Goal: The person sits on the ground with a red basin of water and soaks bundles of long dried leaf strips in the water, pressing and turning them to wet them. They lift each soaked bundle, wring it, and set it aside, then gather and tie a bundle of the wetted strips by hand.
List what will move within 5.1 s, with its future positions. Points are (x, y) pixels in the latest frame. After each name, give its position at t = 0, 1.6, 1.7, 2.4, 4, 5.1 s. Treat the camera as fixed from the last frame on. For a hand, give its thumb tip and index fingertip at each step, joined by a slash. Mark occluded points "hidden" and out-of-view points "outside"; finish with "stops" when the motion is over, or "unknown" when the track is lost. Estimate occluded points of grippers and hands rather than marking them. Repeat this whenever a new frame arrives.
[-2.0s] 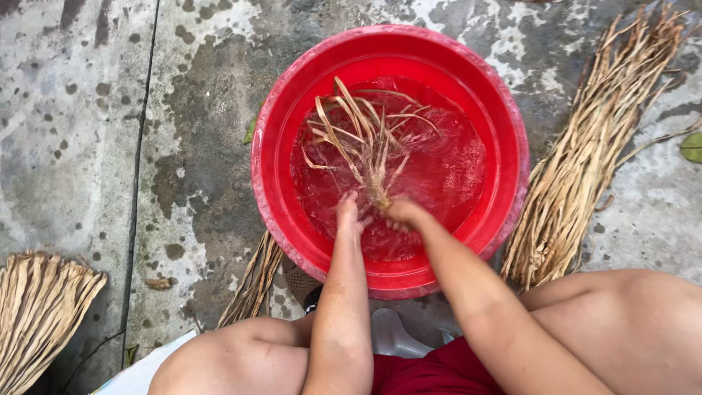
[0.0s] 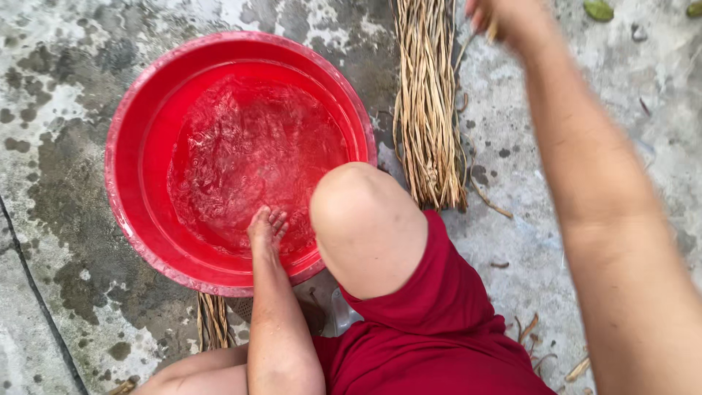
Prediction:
bundle of dried leaf strips: (213, 320) (213, 320) (213, 320) (200, 313) outside (225, 157)
left hand: (266, 203)/(267, 201) (37, 200)/(30, 191) outside (249, 254)/(214, 257) (52, 178)/(55, 159) unknown

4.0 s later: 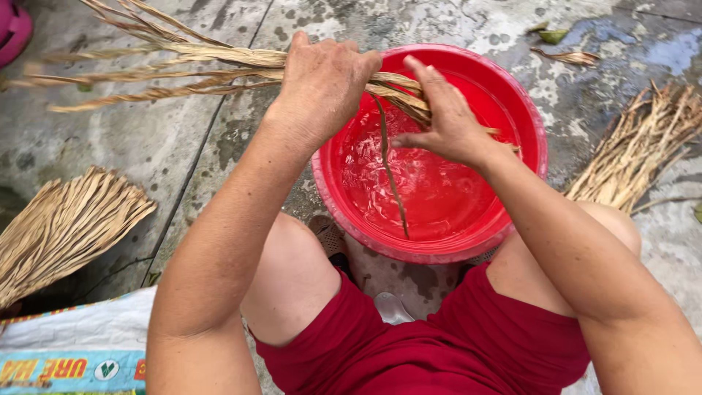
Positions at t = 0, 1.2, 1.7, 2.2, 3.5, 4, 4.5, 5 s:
bundle of dried leaf strips: (269, 68) (445, 140) (434, 172) (401, 140) (377, 130) (373, 126) (370, 127) (386, 128)
right hand: (396, 146)/(409, 64) (435, 92)/(437, 92) (409, 134)/(418, 128) (458, 154)/(456, 168) (403, 169)/(402, 171) (411, 123)/(415, 116) (411, 189)/(412, 192) (403, 222)/(403, 224)

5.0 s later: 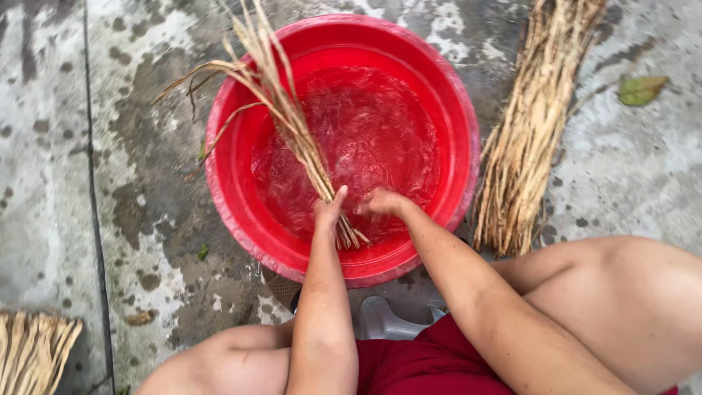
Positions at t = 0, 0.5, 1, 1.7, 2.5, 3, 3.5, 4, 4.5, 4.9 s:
bundle of dried leaf strips: (294, 126) (298, 134) (305, 126) (337, 121) (328, 120) (318, 124) (294, 135) (308, 138) (340, 148) (381, 167)
left hand: (347, 189)/(337, 195) (327, 177)/(347, 176) (324, 172)/(344, 170) (348, 168)/(367, 170) (378, 201)/(370, 204) (313, 164)/(349, 158) (333, 193)/(325, 169) (313, 172)/(334, 168) (361, 165)/(351, 157) (372, 180)/(380, 186)
right hand: (358, 211)/(360, 211) (330, 185)/(336, 171) (340, 183)/(342, 167) (363, 171)/(353, 178) (361, 154)/(370, 146) (325, 172)/(329, 180) (325, 177)/(320, 169) (330, 179)/(326, 165) (369, 135)/(366, 135) (361, 165)/(364, 160)

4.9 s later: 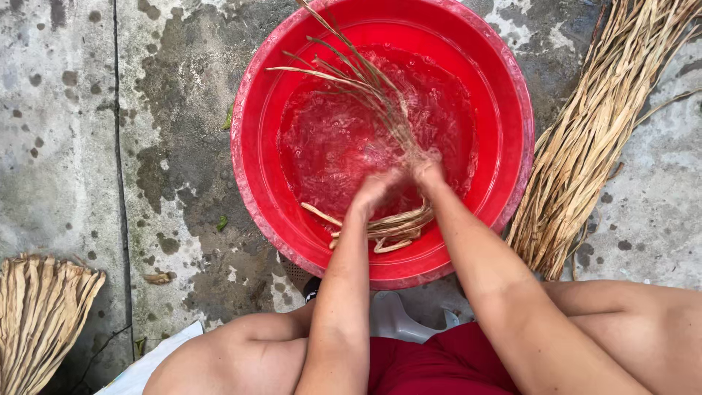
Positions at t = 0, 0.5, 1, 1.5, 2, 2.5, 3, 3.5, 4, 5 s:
bundle of dried leaf strips: (412, 154) (389, 140) (387, 152) (414, 218) (393, 215) (392, 220) (357, 234) (409, 201) (422, 94) (378, 92)
left hand: (401, 168)/(408, 174) (379, 145)/(398, 141) (391, 153)/(401, 159) (437, 211)/(434, 204) (377, 149)/(398, 142) (374, 151)/(391, 146) (423, 174)/(420, 181) (443, 140)/(450, 145) (371, 94)/(334, 71) (359, 148)/(381, 142)
right hand: (392, 150)/(395, 144) (394, 133)/(406, 117) (396, 146)/(407, 126) (399, 145)/(399, 146) (387, 138)/(390, 126) (379, 145)/(378, 135) (371, 149)/(372, 144) (425, 68)/(410, 80) (476, 97)/(460, 104) (362, 161)/(363, 159)

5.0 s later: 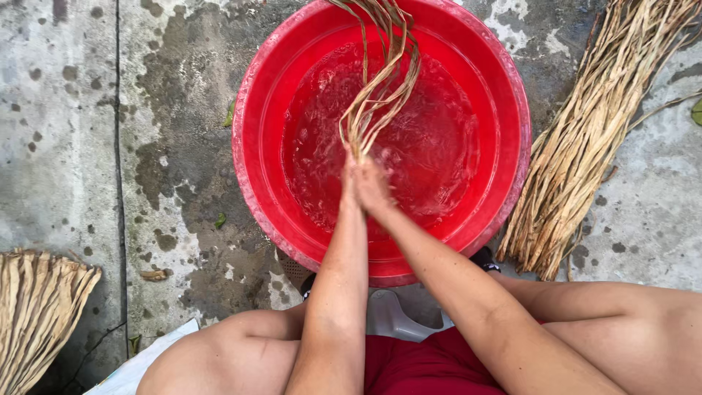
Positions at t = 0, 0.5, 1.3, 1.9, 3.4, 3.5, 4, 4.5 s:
bundle of dried leaf strips: (378, 93) (367, 112) (387, 113) (387, 115) (387, 94) (385, 92) (384, 78) (374, 109)
left hand: (358, 148)/(380, 142) (362, 141)/(380, 147) (378, 165)/(380, 166) (390, 194)/(389, 191) (395, 194)/(392, 194) (405, 203)/(406, 199) (368, 169)/(373, 171) (359, 166)/(365, 163)
right hand: (361, 161)/(362, 159) (374, 163)/(371, 173) (387, 171)/(392, 167) (390, 190)/(389, 191) (374, 188)/(377, 193) (374, 193)/(376, 194) (410, 155)/(407, 162) (374, 228)/(387, 228)

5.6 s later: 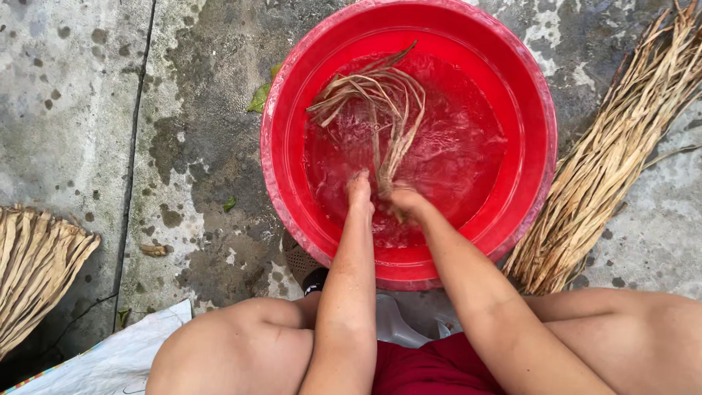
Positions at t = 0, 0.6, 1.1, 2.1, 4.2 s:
bundle of dried leaf strips: (397, 110) (380, 114) (527, 104) (598, 201) hidden
left hand: (365, 160)/(361, 157) (400, 161)/(403, 167) (357, 118)/(364, 120) (343, 163)/(346, 161) (295, 77)/(302, 53)
right hand: (376, 187)/(376, 197) (391, 216)/(398, 218) outside/(699, 130) (566, 219)/(560, 226) (430, 59)/(428, 47)

